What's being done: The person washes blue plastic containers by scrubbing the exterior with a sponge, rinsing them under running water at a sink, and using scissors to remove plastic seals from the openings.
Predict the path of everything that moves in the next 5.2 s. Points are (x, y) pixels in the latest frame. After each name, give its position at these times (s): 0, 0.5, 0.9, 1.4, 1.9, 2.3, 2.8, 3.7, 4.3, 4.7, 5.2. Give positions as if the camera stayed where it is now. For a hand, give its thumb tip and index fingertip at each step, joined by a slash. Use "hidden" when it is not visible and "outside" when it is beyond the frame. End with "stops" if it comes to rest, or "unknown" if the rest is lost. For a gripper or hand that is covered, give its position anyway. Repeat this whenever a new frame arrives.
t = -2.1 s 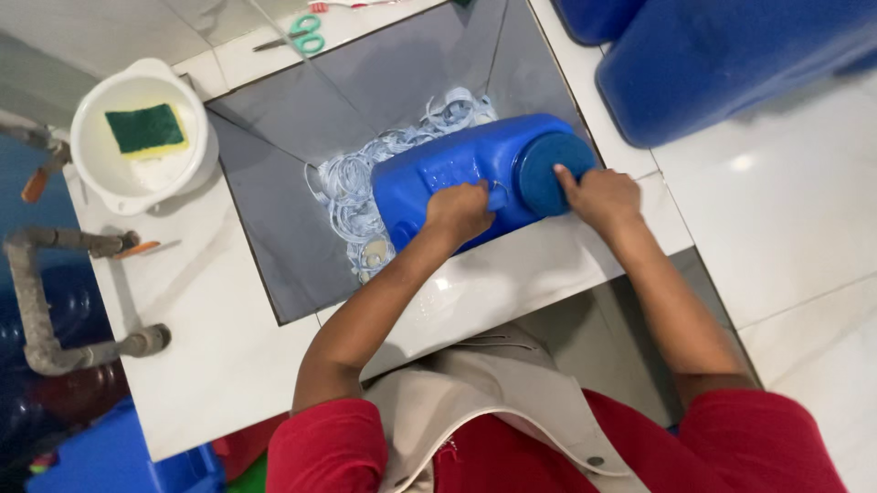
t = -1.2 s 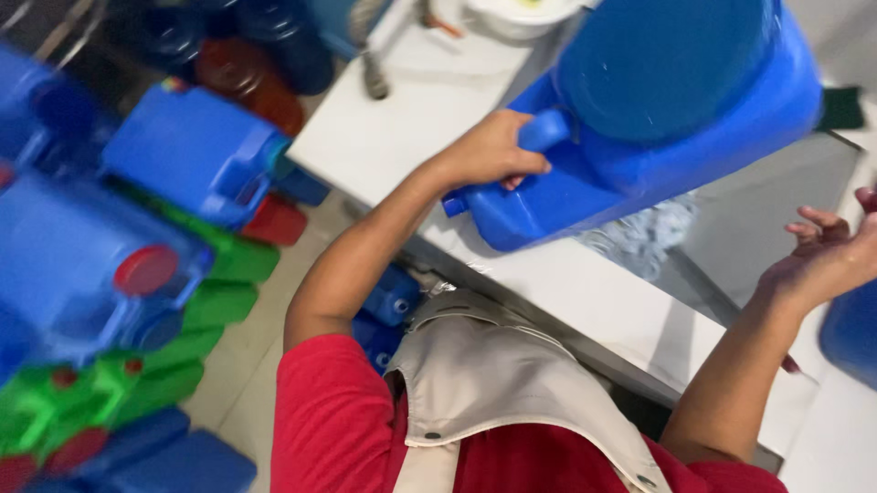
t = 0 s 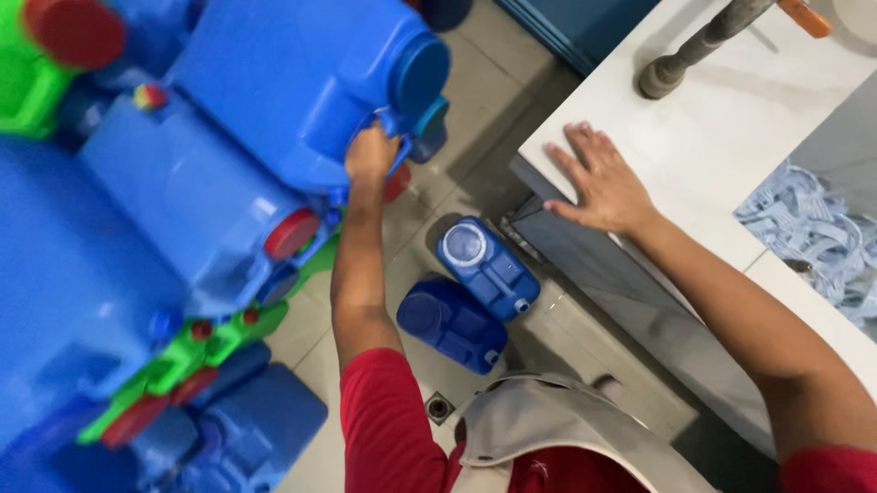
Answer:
blue container with teal lid: (302, 82) (276, 74) (294, 88) (465, 73) stops
blue wide-mouth container with spigot: (488, 268) (488, 268) (488, 268) (490, 282) (495, 282) (416, 386) (716, 426) outside outside outside outside
small blue cap: (521, 305) (521, 305) (521, 305) (532, 328) (505, 350) hidden hidden outside outside outside outside
large round blue lid: (465, 244) (465, 244) (465, 244) (472, 259) (455, 266) outside outside outside outside outside outside
scissors with mint-green handles: outside outside outside outside outside outside outside outside (838, 178) outside outside
small pale-blue plastic seal: (521, 305) (521, 305) (532, 316) (546, 329) (551, 416) hidden hidden outside outside outside outside
large pale-blue plastic seal ring: (465, 244) (465, 244) (465, 244) (472, 259) (457, 269) outside outside outside outside outside outside
left hand: (400, 139)/(384, 135) (374, 152)/(360, 153) (396, 152)/(371, 145) (522, 273)/(504, 265) (484, 296)/(479, 294) outside/(354, 483) unknown
right hand: (553, 209)/(556, 146) (577, 242)/(582, 175) (588, 250)/(596, 184) (616, 246)/(631, 165) (618, 218)/(632, 166) (775, 257)/(799, 218) outside outside outside outside outside

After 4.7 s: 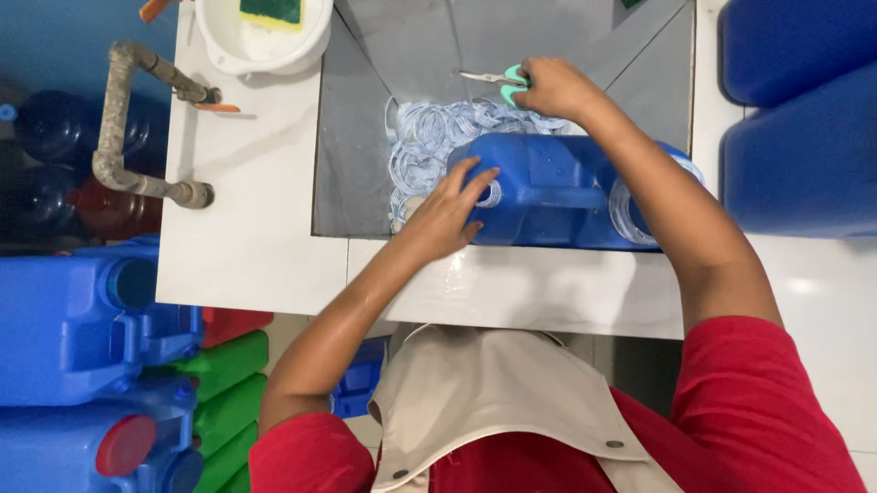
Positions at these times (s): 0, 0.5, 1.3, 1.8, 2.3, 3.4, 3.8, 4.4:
blue wide-mouth container with spigot: (562, 192) (585, 200) (585, 200) (585, 200) (585, 200) (585, 200) (585, 197) (466, 213)
small blue cap: (486, 193) (462, 91) (444, 45) (395, 73) (419, 120) (421, 162) (312, 155) (305, 161)
large round blue lid: (651, 205) (651, 205) (651, 205) (651, 205) (651, 205) (651, 205) (688, 212) (484, 223)
scissors with mint-green handles: (504, 82) (547, 97) (469, 97) (420, 124) (439, 109) (523, 74) (739, 145) (497, 180)
small pale-blue plastic seal: (491, 194) (470, 89) (452, 46) (406, 72) (426, 113) (516, 110) hidden hidden
large pale-blue plastic seal ring: (644, 208) (644, 208) (644, 208) (644, 208) (644, 208) (644, 208) (679, 211) (481, 222)
left hand: (478, 225)/(479, 183) (479, 99)/(471, 78) (454, 60)/(451, 52) (418, 92)/(413, 91) (426, 123)/(425, 112) (420, 150)/(415, 132) (311, 137)/(307, 129) (470, 213)/(458, 183)
right hand: (513, 101)/(523, 85) (534, 109)/(534, 109) (487, 93)/(464, 131) (436, 105)/(427, 132) (441, 124)/(453, 99) (545, 89)/(552, 77) (716, 148)/(720, 151) (484, 187)/(494, 165)

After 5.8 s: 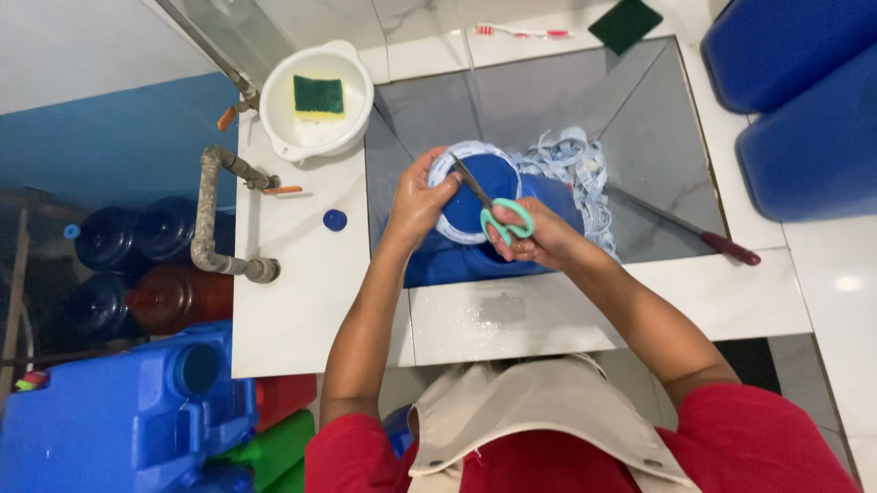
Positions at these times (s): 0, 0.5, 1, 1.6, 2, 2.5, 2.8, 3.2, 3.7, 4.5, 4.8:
blue wide-mouth container with spigot: (486, 240) (486, 240) (486, 240) (486, 240) (486, 240) (486, 240) (486, 240) (486, 240) (486, 240) (486, 240) (489, 214)
large round blue lid: (476, 192) (476, 203) (488, 103) (424, 148) (478, 100) (395, 157) (399, 136) (411, 119) (453, 123) (323, 212) (318, 220)
scissors with mint-green handles: (493, 208) (491, 164) (567, 73) (456, 46) (467, 41) stops
yellow and green sponge: (318, 96) (318, 96) (318, 96) (318, 96) (318, 96) (333, 116) (330, 48) (420, 78) (394, 111) (341, 86) (316, 75)
large pale-blue plastic seal ring: (474, 189) (474, 193) (537, 115) hidden hidden hidden hidden hidden hidden hidden hidden
left hand: (460, 179)/(461, 155) (480, 176)/(477, 154) (468, 144)/(454, 130) (407, 145)/(413, 150) (463, 83)/(472, 90) (403, 151)/(417, 148) (385, 130)/(413, 127) (383, 115)/(425, 107) (401, 119)/(432, 112) (370, 230)/(350, 200) (444, 243)/(430, 208)
right hand: (499, 206)/(497, 238) (503, 175)/(498, 153) (562, 91)/(571, 85) (475, 51)/(478, 47) (449, 72)/(451, 84) (327, 123)/(324, 97) (354, 74)/(342, 52) (402, 110)/(406, 86) (409, 111)/(417, 100) (330, 118)/(325, 87) (342, 89)/(333, 79)

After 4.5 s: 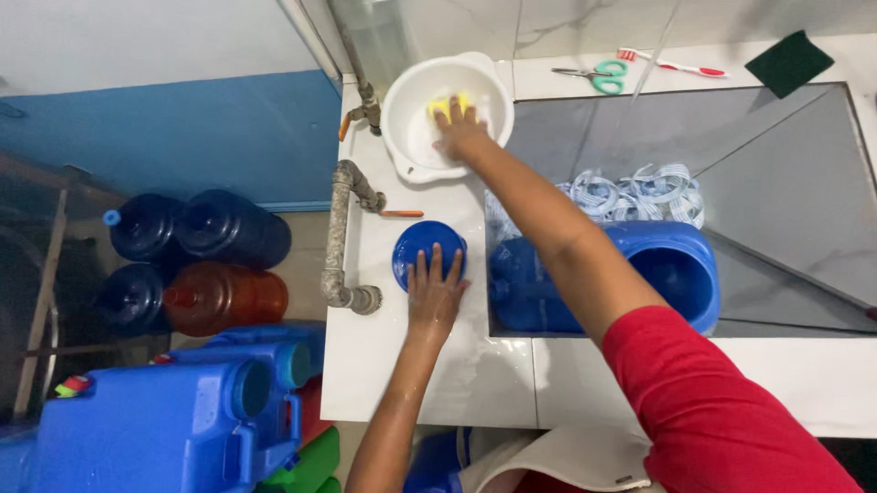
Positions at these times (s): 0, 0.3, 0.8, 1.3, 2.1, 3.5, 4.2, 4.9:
blue wide-mouth container with spigot: (603, 281) (595, 272) (655, 224) (635, 217) (599, 207) (566, 248) (628, 251) (636, 236)
large round blue lid: (429, 256) (415, 270) stops
yellow and green sponge: (449, 108) (445, 105) (721, 118) (674, 90) (587, 217) (637, 247) (682, 190) (731, 147)
left hand: (474, 279)/(457, 244) (557, 307)/(545, 266) (669, 232)/(643, 221) (623, 204)/(587, 199) (558, 202)/(531, 214) (515, 232)/(499, 244) (668, 244)/(641, 240) (672, 209)/(660, 176)
right hand: (428, 139)/(427, 104) (469, 122)/(455, 107) (677, 162)/(687, 150) (656, 130)/(659, 104) (600, 257)/(594, 240) (615, 228)/(611, 225) (703, 188)/(682, 194) (735, 149)/(736, 144)

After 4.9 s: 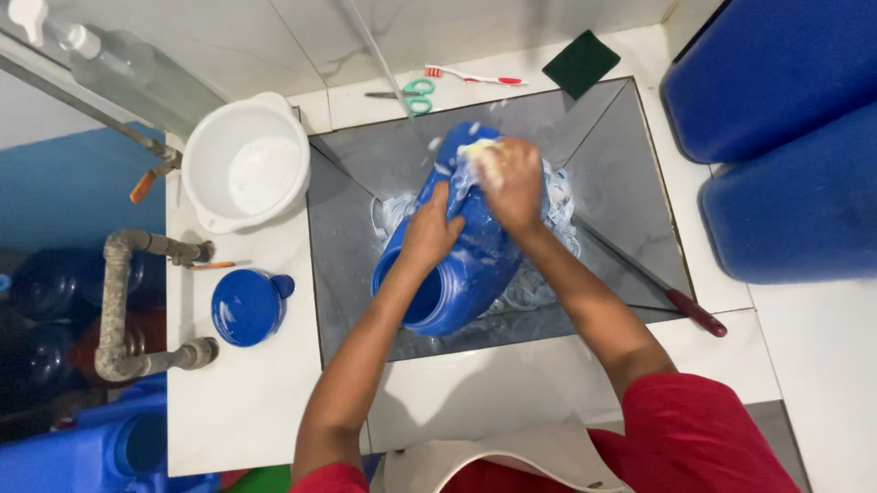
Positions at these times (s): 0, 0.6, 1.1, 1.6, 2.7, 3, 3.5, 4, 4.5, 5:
blue wide-mouth container with spigot: (459, 240) (443, 256) (413, 258) (417, 269) (454, 250) (440, 244) (437, 236) (434, 244) (423, 245) (431, 233)
yellow and green sponge: (481, 153) (437, 198) (393, 229) (408, 238) (492, 163) (455, 129) (434, 159) (384, 120) (384, 137) (260, 196)
left hand: (463, 215)/(448, 185) (440, 262)/(424, 237) (339, 230)/(344, 238) (342, 240)/(345, 246) (423, 220)/(399, 205) (401, 225)/(379, 226) (404, 229)/(391, 229) (409, 236)/(391, 228) (403, 227)/(388, 220) (406, 220)/(391, 216)
right hand: (486, 155)/(491, 148) (454, 165)/(454, 158) (410, 227)/(418, 203) (424, 254)/(427, 234) (494, 192)/(477, 167) (449, 157)/(451, 136) (433, 151)/(443, 133) (377, 135)/(376, 120) (362, 159)/(382, 142) (332, 132)/(331, 131)

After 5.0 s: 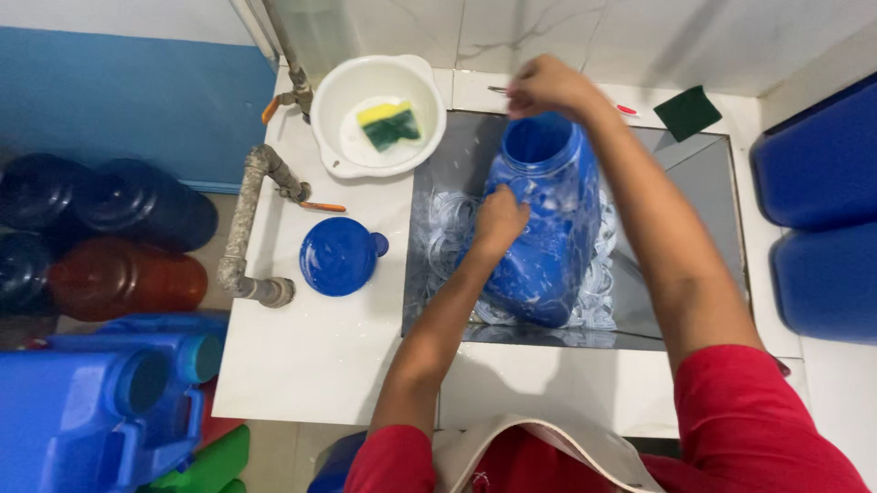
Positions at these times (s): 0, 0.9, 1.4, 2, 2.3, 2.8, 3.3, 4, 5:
blue wide-mouth container with spigot: (541, 222) (542, 202) (565, 200) (530, 241) (526, 251) (543, 267) (403, 247) (413, 261) (400, 253)
scissors with mint-green handles: (500, 90) (500, 90) (500, 90) (526, 98) (516, 114) (643, 198) (679, 250) hidden (660, 280)
left hand: (524, 202)/(506, 196) (533, 170)/(515, 152) (571, 171)/(558, 145) (493, 246)/(475, 237) (493, 269)/(479, 259) (479, 268)/(467, 252) (277, 188)/(277, 203) (278, 189)/(278, 204) (278, 200)/(278, 215)
right hand: (505, 98)/(500, 98) (564, 104)/(557, 104) (569, 89)/(563, 102) (549, 105)/(547, 101) (531, 124)/(537, 124) (661, 217)/(666, 208) (729, 284)/(729, 246) (716, 282)/(712, 275) (704, 313)/(722, 295)

